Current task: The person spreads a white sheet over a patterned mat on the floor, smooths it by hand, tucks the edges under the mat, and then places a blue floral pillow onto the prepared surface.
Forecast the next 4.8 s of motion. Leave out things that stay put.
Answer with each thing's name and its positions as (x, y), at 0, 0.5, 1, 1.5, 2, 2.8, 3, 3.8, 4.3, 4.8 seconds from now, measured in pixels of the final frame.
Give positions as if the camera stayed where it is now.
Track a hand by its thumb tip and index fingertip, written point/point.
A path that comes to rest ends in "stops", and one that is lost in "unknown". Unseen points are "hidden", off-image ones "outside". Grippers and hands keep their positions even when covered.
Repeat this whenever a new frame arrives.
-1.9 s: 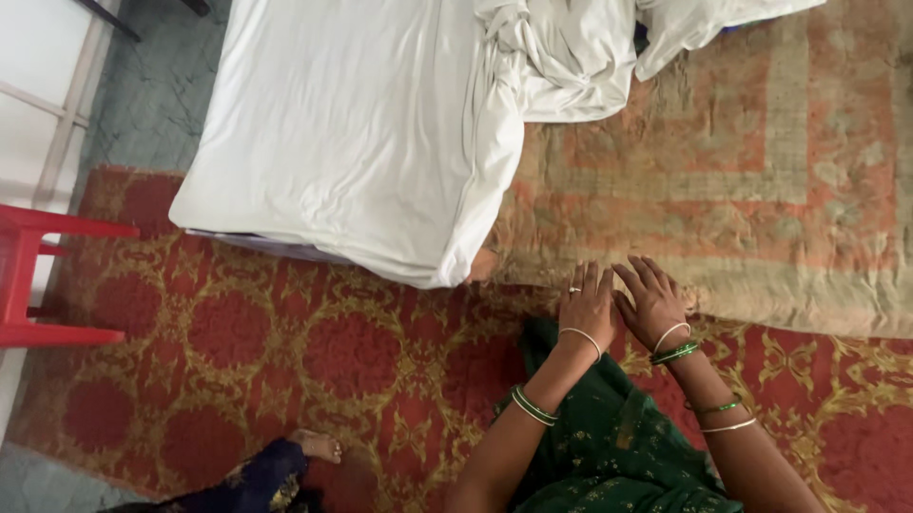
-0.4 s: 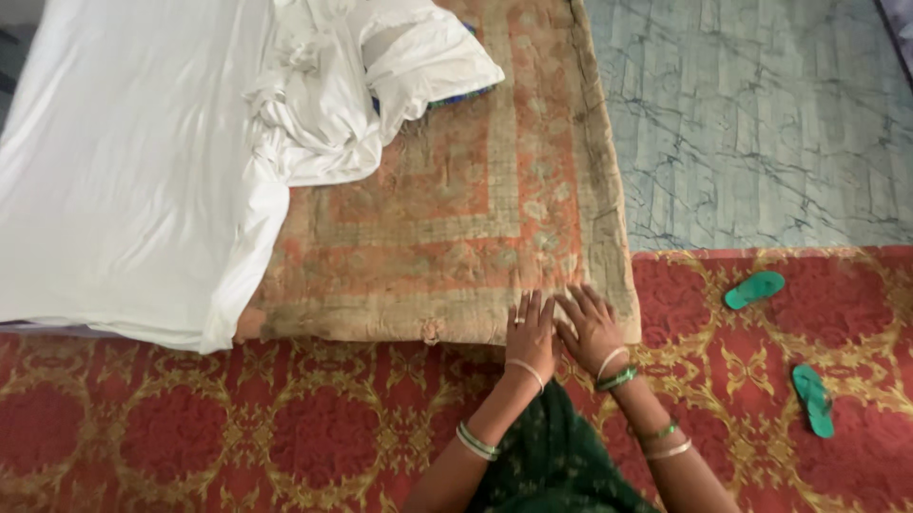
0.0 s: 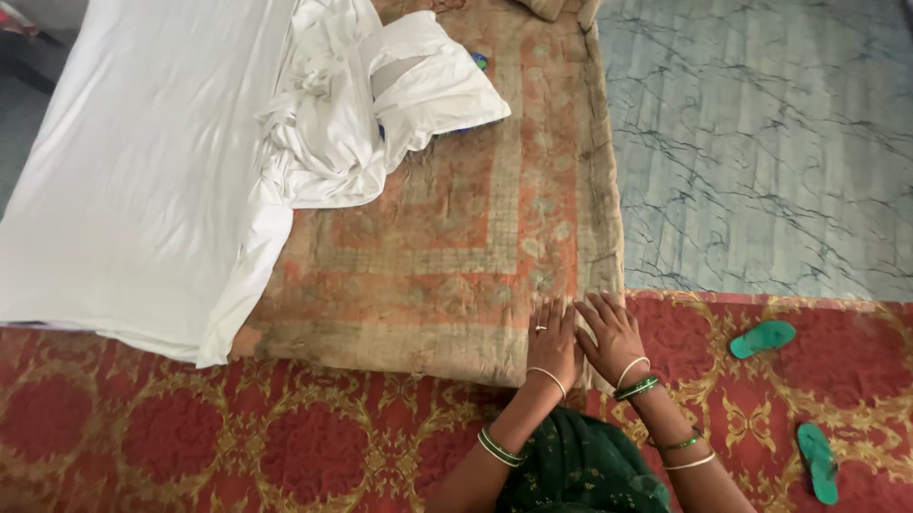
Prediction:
left hand: (576, 345)/(569, 307) (661, 308)/(639, 276) (733, 277)/(711, 249) (755, 205)/(737, 174) (752, 103)/(736, 74) outside outside outside outside outside
right hand: (578, 333)/(579, 303) (658, 298)/(648, 269) (741, 266)/(728, 240) (761, 190)/(751, 167) (758, 86)/(749, 65) outside outside outside outside outside

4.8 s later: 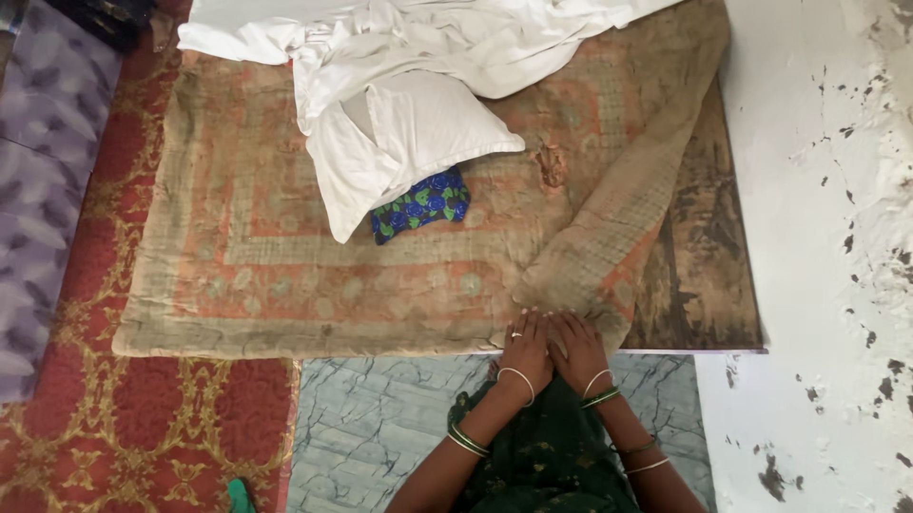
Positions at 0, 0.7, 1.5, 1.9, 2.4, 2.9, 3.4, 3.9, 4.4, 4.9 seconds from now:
beige and orange patterned mat: (428, 249) (428, 249) (477, 240) (493, 248) (500, 241) (535, 231) (526, 252) (526, 254) (516, 260) (493, 307)
left hand: (547, 355)/(543, 314) (547, 336)/(542, 297) (558, 300)/(534, 295) (545, 288)/(524, 300) (583, 323)/(572, 308) (736, 358)/(736, 339) (665, 362)/(666, 344) (631, 355)/(643, 336) (642, 357)/(646, 336) (571, 246)/(560, 226)
right hand: (550, 344)/(554, 314) (548, 322)/(553, 300) (581, 296)/(578, 279) (587, 288)/(582, 274) (607, 281)/(607, 272) (730, 287)/(745, 270) (750, 323)/(757, 298) (746, 321)/(755, 299) (732, 314)/(756, 300) (625, 283)/(643, 267)

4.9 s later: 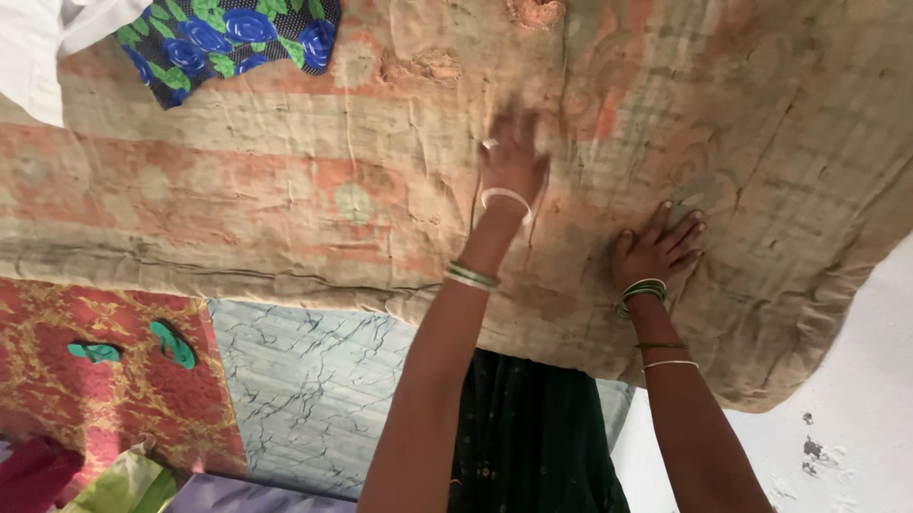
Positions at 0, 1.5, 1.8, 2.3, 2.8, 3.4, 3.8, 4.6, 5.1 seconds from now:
white pillow: (36, 36) (36, 36) (36, 36) (36, 36) outside (198, 153) (213, 160) (104, 96) (104, 96)
blue floral pillow: (228, 40) (228, 40) (228, 40) (228, 40) (228, 40) (228, 40) (228, 40) outside outside
left hand: (549, 159)/(536, 111) (547, 107)/(498, 62) (545, 122)/(496, 61) outside outside (240, 275)/(245, 285) (284, 276)/(250, 280) outside (376, 143)/(384, 144)
right hand: (627, 229)/(671, 204) outside outside outside outside outside outside outside outside

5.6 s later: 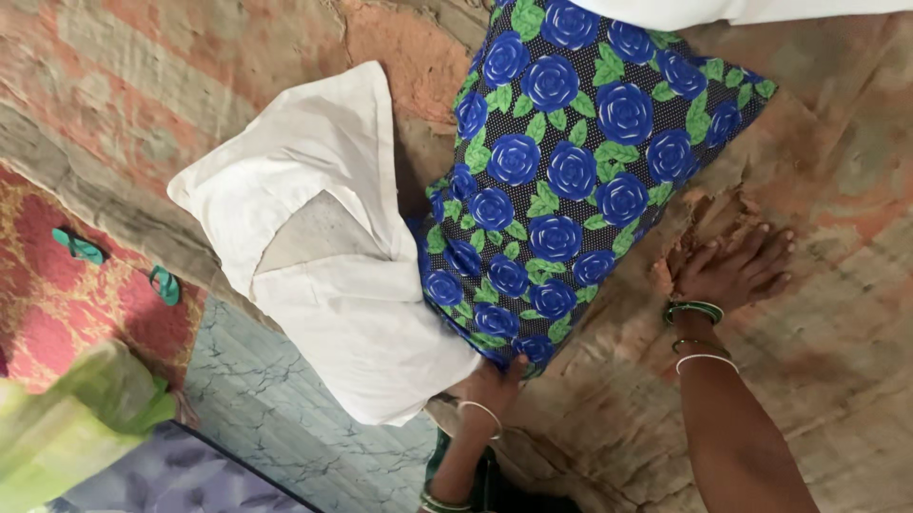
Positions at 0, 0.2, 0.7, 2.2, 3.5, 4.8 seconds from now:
white bed sheet: (699, 10) (699, 10) (699, 10) (699, 10) outside (748, 93)
blue floral pillow: (571, 171) (570, 172) (580, 161) (278, 192) (328, 216) (328, 216)
left hand: (518, 352)/(495, 347) (511, 319)/(499, 333) (518, 167)/(449, 139) (293, 309)/(273, 288) (665, 46)/(671, 17) (648, 59)/outside

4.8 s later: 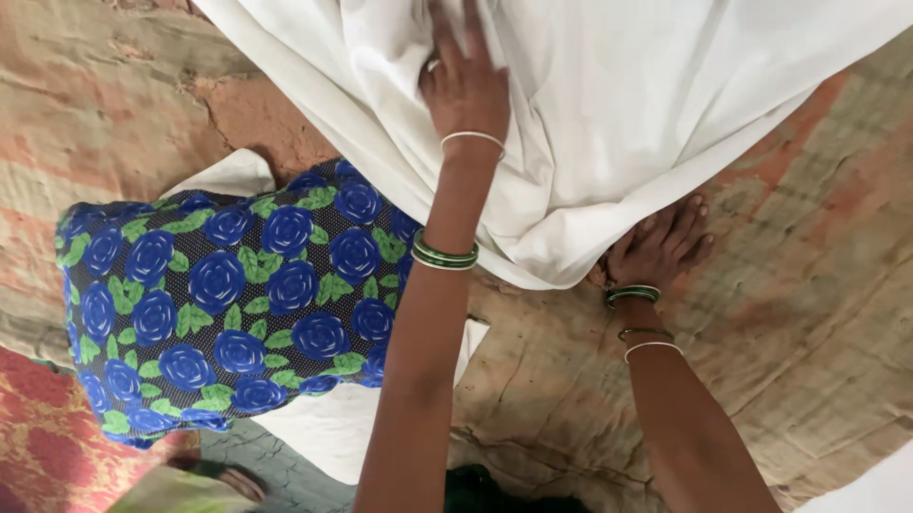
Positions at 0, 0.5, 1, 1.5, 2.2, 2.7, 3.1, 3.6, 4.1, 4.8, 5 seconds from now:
white bed sheet: (585, 93) (550, 103) (569, 148) (571, 157) (547, 210) (543, 252) (528, 266) (610, 294) (692, 303) outside outside
left hand: (499, 71)/(466, 4) (562, 323)/(565, 305) (543, 395)/(535, 392) (547, 389)/(538, 380) (545, 387)/(536, 371) (541, 390)/(535, 375) (543, 383)/(534, 378) (530, 445)/(531, 429) outside outside outside
right hand: (630, 221)/(675, 196) (628, 226)/(668, 201) (609, 262)/(641, 236) (617, 262)/(645, 237) (613, 257)/(635, 236) (641, 326)/(659, 309) (590, 355)/(602, 345) (633, 458)/(637, 446) outside outside outside

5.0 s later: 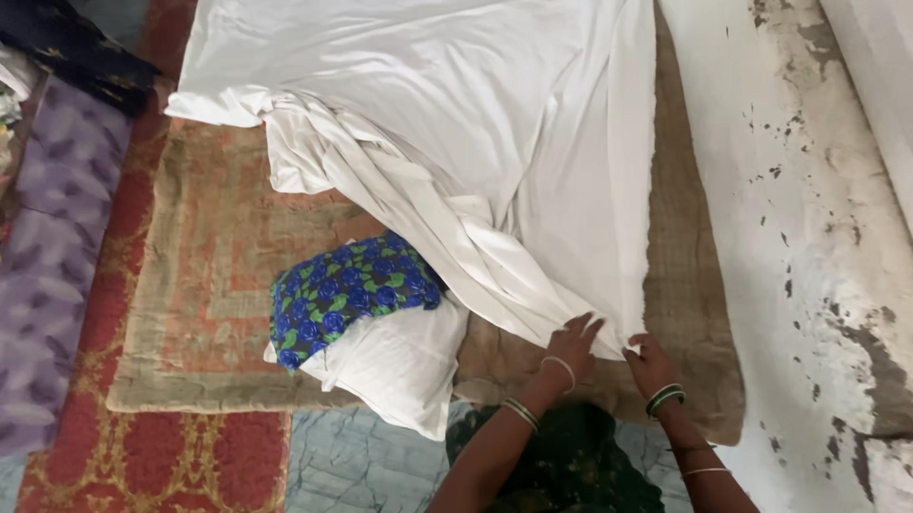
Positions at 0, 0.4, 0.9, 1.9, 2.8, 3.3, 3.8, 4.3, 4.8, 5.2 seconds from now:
white bed sheet: (478, 121) (472, 130) (477, 135) (509, 173) (553, 182) (510, 175) (515, 184) (513, 189) (516, 213) (506, 226)
left hand: (590, 356)/(597, 321) (605, 363)/(612, 339) (639, 388)/(648, 372) (593, 364)/(593, 364) (633, 447)/(637, 431) (639, 423)/(641, 412) (622, 416)/(625, 404) (565, 374)/(562, 368) (576, 459)/(579, 449) (592, 472)/(595, 443)
right hand: (622, 347)/(629, 339) (631, 367)/(639, 362) (662, 363)/(660, 357) (739, 350)/(730, 352) (795, 383)/(808, 386) (733, 386)/(743, 369) (687, 420)/(687, 411) (710, 431)/(709, 422) (711, 465)/(710, 442) (608, 488)/(605, 439)

